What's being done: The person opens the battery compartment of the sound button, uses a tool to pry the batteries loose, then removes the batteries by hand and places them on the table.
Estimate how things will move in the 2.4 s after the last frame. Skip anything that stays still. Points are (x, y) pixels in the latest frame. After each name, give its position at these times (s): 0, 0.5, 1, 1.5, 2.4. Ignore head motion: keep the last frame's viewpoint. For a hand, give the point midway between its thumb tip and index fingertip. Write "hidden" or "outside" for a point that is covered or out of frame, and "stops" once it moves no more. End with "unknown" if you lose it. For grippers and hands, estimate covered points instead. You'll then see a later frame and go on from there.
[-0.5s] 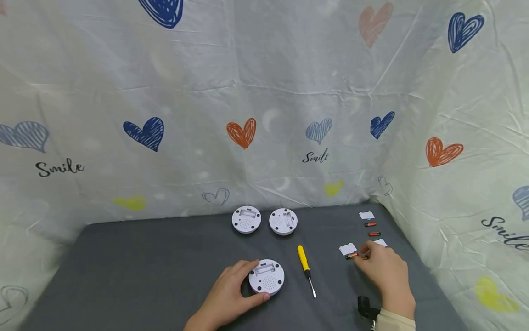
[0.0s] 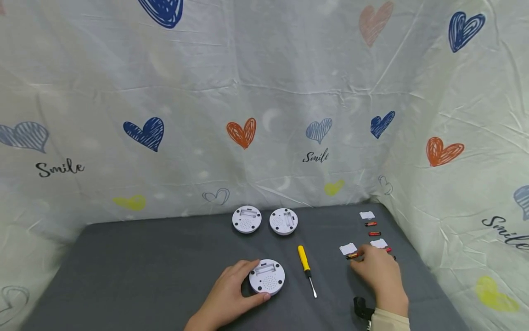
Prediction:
round white sound button: (267, 277) (267, 277) (267, 277) (266, 278) (220, 260)
left hand: (251, 273) (251, 274) (250, 274) (249, 274) (206, 257)
right hand: (337, 257) (337, 261) (335, 253) (266, 256) (206, 258)

